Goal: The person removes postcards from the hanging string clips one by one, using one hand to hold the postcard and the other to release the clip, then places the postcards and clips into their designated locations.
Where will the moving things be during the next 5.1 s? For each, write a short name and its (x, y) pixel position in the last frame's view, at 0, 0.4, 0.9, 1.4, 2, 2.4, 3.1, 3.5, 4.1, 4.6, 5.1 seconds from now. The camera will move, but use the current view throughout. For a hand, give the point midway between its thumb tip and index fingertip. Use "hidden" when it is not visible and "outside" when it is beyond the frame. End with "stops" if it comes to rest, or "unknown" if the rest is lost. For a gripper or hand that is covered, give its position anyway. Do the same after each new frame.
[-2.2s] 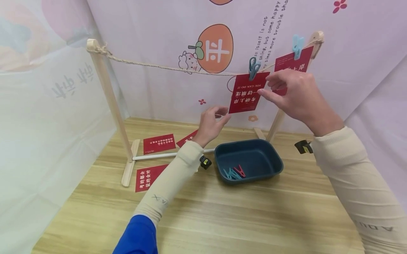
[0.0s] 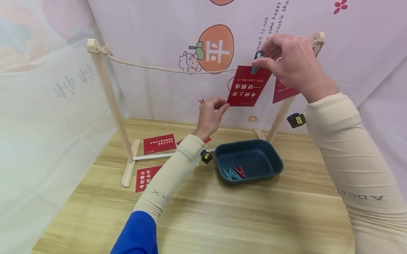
red postcard: (248, 87) (248, 87) (247, 89) (244, 94) (239, 95) (235, 95) (228, 97) (224, 98) (220, 102) (218, 106) (216, 111)
dark teal clothespin: (257, 62) (257, 63) (258, 61) (257, 68) (257, 78) (259, 86) (258, 95) (258, 99) (257, 104) (255, 112) (256, 116)
left hand: (234, 103) (233, 104) (232, 106) (231, 112) (227, 113) (224, 114) (217, 115) (214, 116) (210, 119) (206, 122) (204, 123)
right hand: (263, 57) (262, 57) (266, 56) (265, 64) (264, 76) (263, 83) (262, 94) (262, 97) (261, 102) (259, 111) (259, 116)

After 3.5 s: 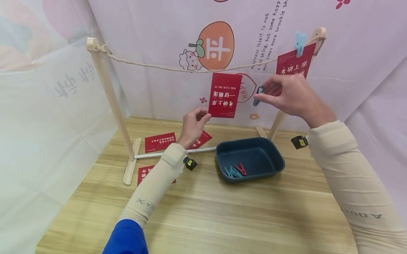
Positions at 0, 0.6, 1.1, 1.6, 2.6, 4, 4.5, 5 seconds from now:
red postcard: (225, 95) (220, 99) (218, 104) (217, 109) (213, 123) (202, 142) (197, 147) (194, 153)
dark teal clothespin: (258, 96) (258, 101) (256, 109) (257, 113) (254, 122) (251, 134) (251, 136) (251, 139)
left hand: (215, 114) (211, 117) (207, 120) (204, 121) (197, 123) (188, 136) (183, 141) (182, 145)
right hand: (263, 94) (262, 100) (260, 108) (260, 113) (257, 121) (254, 134) (254, 136) (254, 139)

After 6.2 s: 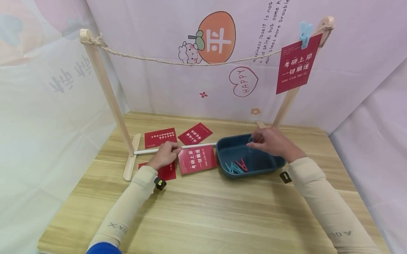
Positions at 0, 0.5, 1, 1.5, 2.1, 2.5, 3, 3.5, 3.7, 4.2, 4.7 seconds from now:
dark teal clothespin: (251, 144) (249, 148) (251, 155) (251, 159) (250, 164) stops
left hand: (186, 150) (188, 152) (188, 154) (187, 154) (186, 154) (188, 150) (193, 145) (201, 140) (204, 138) (211, 134) (218, 131)
right hand: (253, 144) (253, 147) (253, 153) (255, 157) (253, 158) (253, 152) (258, 146) (261, 140) (262, 137) (269, 128) (275, 122)

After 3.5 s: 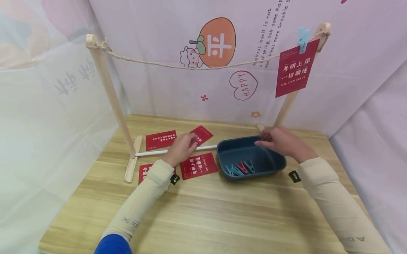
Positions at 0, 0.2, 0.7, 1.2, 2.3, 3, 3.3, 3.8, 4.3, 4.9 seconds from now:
left hand: (202, 142) (205, 140) (211, 137) (219, 133) (238, 118) (251, 112) (257, 110) (269, 105) (278, 99) (285, 95)
right hand: (261, 142) (262, 140) (269, 131) (275, 125) (288, 105) (297, 85) (302, 75) (308, 59) (313, 43) (313, 31)

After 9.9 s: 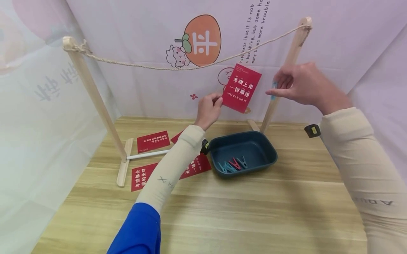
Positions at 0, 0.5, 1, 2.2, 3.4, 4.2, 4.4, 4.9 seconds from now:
red postcard: (241, 88) (236, 101) (231, 115) (218, 136) (202, 158) (201, 179) (201, 183) (201, 188)
light blue clothespin: (273, 92) (270, 101) (264, 117) (255, 136) (250, 144) (248, 147) (247, 147) (246, 150)
left hand: (228, 97) (222, 103) (217, 113) (203, 130) (188, 150) (188, 169) (190, 171) (189, 176)
right hand: (276, 90) (273, 102) (267, 118) (257, 135) (252, 142) (250, 145) (249, 145) (248, 148)

